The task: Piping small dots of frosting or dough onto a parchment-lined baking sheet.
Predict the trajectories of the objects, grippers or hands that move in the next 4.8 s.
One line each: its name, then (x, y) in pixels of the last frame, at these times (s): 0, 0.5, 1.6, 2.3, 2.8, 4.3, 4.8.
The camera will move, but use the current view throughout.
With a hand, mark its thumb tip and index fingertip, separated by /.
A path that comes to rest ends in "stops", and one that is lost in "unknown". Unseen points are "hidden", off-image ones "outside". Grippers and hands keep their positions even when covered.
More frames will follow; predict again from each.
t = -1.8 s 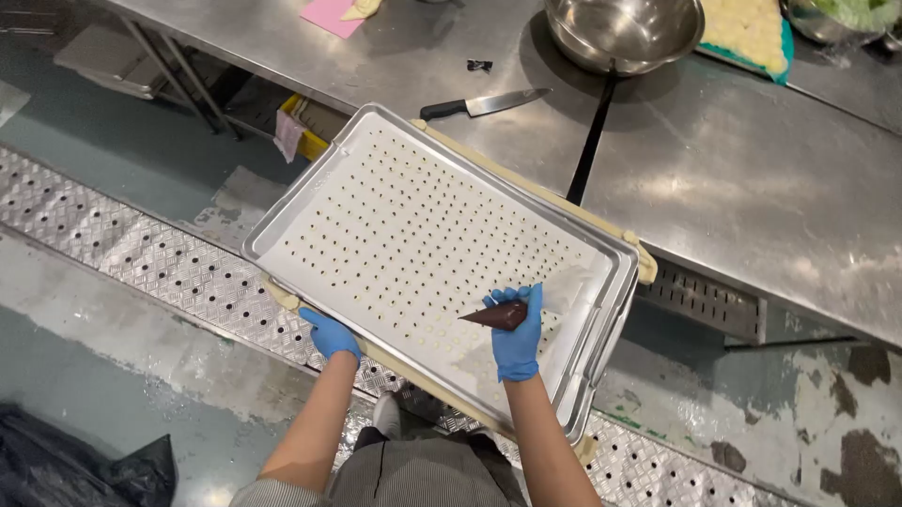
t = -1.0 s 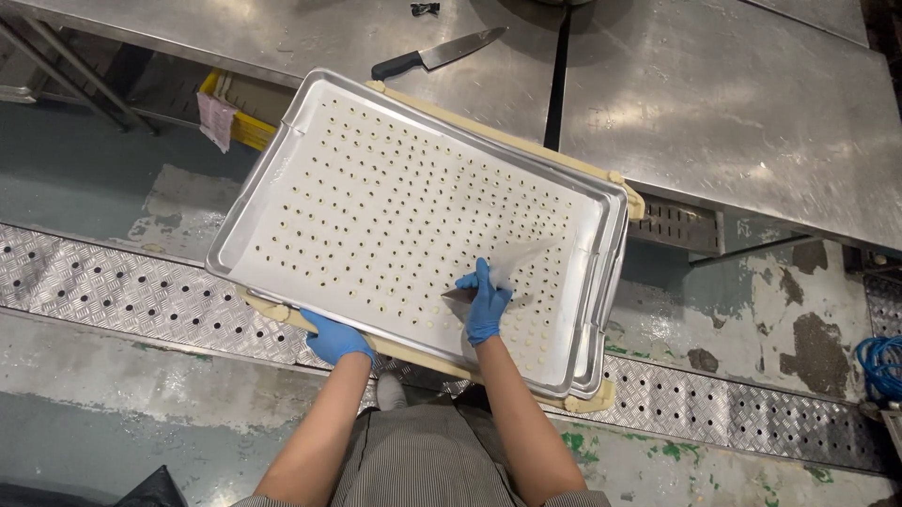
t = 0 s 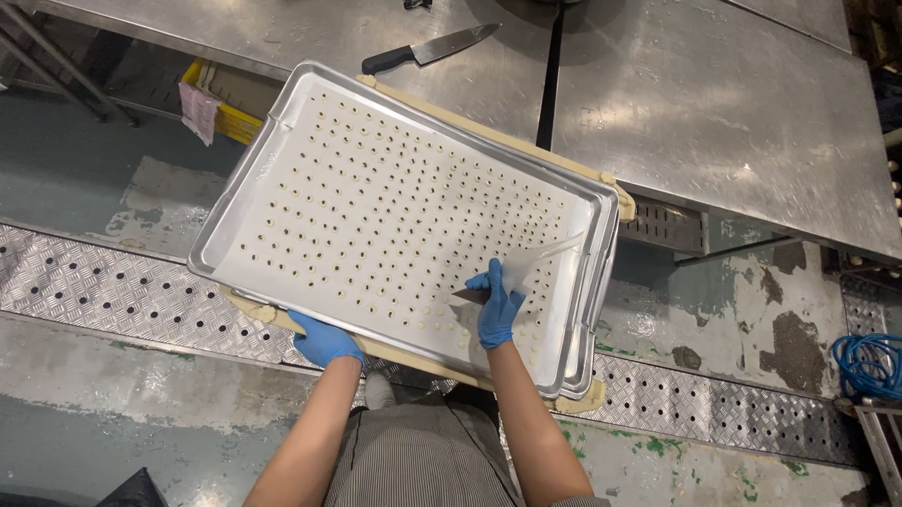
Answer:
piping bag with dark filling: (499, 284) (491, 283) (508, 289) (522, 296) (521, 295) (546, 302) (554, 306)
right hand: (494, 265)/(489, 279) (482, 269)/(478, 283) (495, 279)/(489, 290) (508, 284)/(507, 296) (505, 287)/(503, 296) (533, 292)/(528, 305) (538, 291)/(533, 304)

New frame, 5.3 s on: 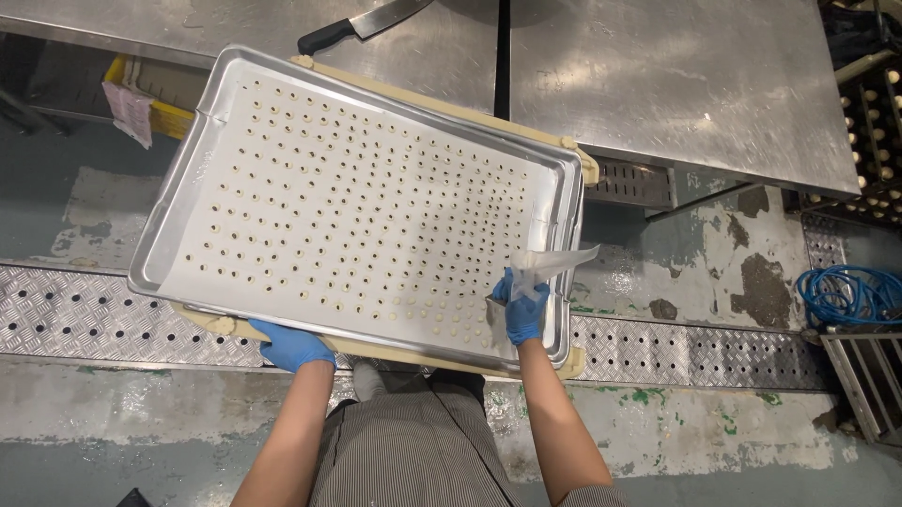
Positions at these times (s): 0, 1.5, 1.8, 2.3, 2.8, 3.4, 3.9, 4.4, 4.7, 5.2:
piping bag with dark filling: (526, 277) (555, 295) (553, 296) (558, 305) (540, 297) (529, 295) (525, 291) (517, 291) (513, 291) (506, 289)
right hand: (509, 272)/(509, 284) (542, 280)/(538, 288) (546, 284)/(535, 292) (543, 288)/(541, 292) (536, 295)/(520, 293) (512, 283)/(509, 295) (518, 280)/(506, 286) (499, 279)/(500, 285) (496, 280)/(497, 287) (490, 278)/(485, 281)

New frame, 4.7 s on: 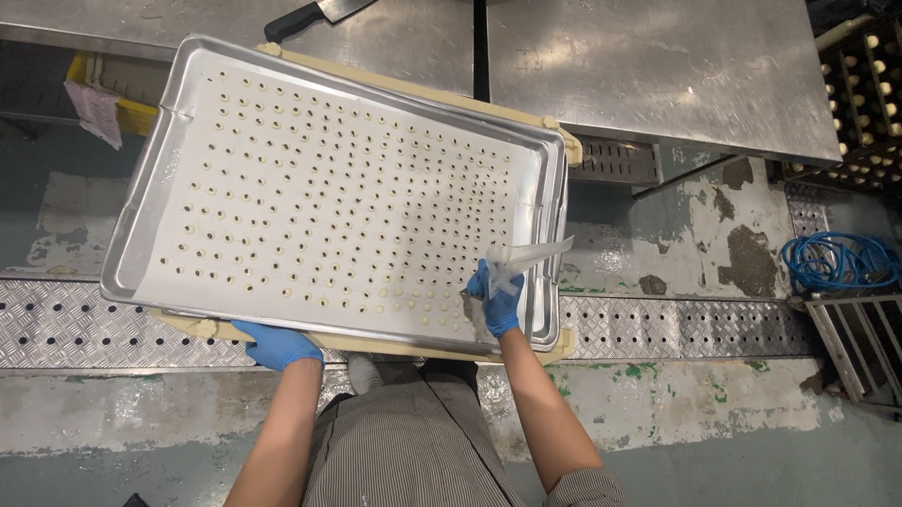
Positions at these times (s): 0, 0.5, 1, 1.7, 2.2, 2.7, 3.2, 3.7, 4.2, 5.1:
piping bag with dark filling: (500, 276) (493, 275) (484, 271) (467, 268) (466, 268) (453, 266) (432, 263) (435, 264) (416, 263) (412, 276)
right hand: (483, 266)/(484, 273) (477, 265)/(472, 268) (472, 264)/(469, 272) (459, 256)/(453, 273) (445, 259)/(442, 267) (446, 256)/(436, 262) (424, 252)/(412, 269) (429, 252)/(415, 263) (398, 254)/(396, 267) (399, 268)/(396, 287)

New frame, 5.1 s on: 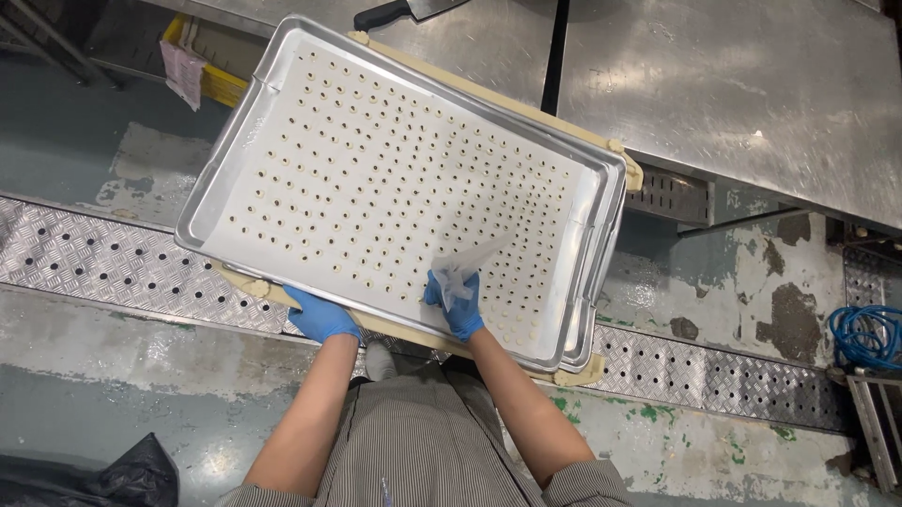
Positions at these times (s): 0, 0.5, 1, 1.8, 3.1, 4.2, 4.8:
piping bag with dark filling: (455, 277) (477, 276) (472, 276) (487, 282) (511, 303) (526, 301) (547, 301)
right hand: (445, 268)/(438, 286) (453, 265)/(448, 284) (464, 269)/(455, 284) (483, 271)/(474, 287) (490, 294)/(489, 313) (509, 293)/(508, 297) (529, 288)/(528, 311)

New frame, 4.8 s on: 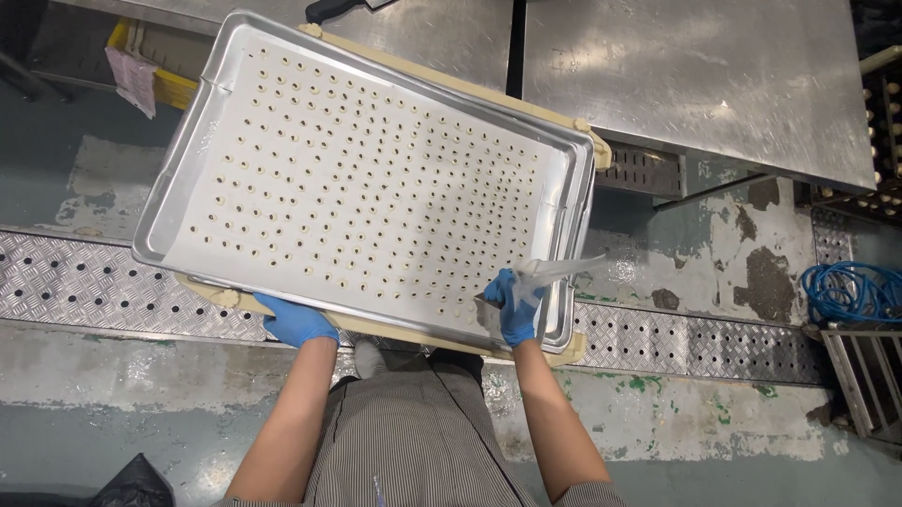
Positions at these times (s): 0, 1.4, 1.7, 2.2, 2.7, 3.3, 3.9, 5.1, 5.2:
piping bag with dark filling: (523, 283) (550, 299) (548, 299) (562, 304) (561, 310) (562, 320) (555, 320) (533, 309) (533, 308)
right hand: (505, 272)/(505, 294) (540, 282)/(534, 302) (560, 291)/(535, 305) (557, 284)/(557, 304) (550, 289)/(552, 305) (554, 300)/(555, 325) (544, 306)/(535, 321) (514, 297)/(514, 314) (514, 297)/(513, 314)

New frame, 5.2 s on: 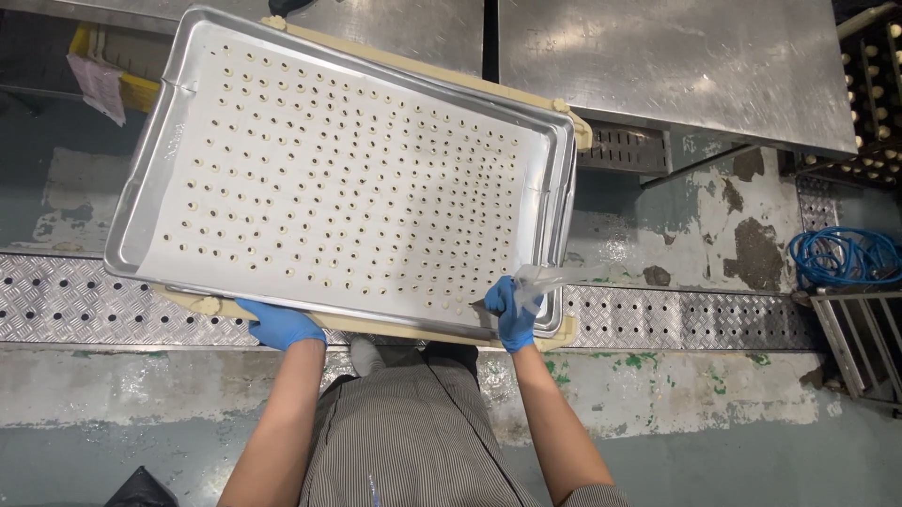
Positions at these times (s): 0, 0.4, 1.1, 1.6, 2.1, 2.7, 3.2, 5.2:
piping bag with dark filling: (523, 292) (512, 287) (502, 289) (504, 294) (512, 299) (530, 303) (546, 309) (552, 330)
parchment-lined metal baking sheet with piped dots: (338, 175) (337, 176) (338, 176) (339, 177) (338, 177) (338, 176) (337, 178) (343, 232)
left hand: (237, 294)/(262, 307) (238, 295)/(263, 305) (238, 295)/(265, 305) (240, 296)/(267, 306) (240, 295)/(265, 307) (239, 296)/(262, 309) (237, 297)/(266, 308) (149, 162)/(157, 186)
right hand: (503, 281)/(504, 299) (491, 277)/(492, 293) (479, 281)/(481, 297) (484, 280)/(483, 301) (492, 290)/(491, 306) (520, 290)/(517, 313) (539, 290)/(536, 315) (569, 295)/(551, 303)

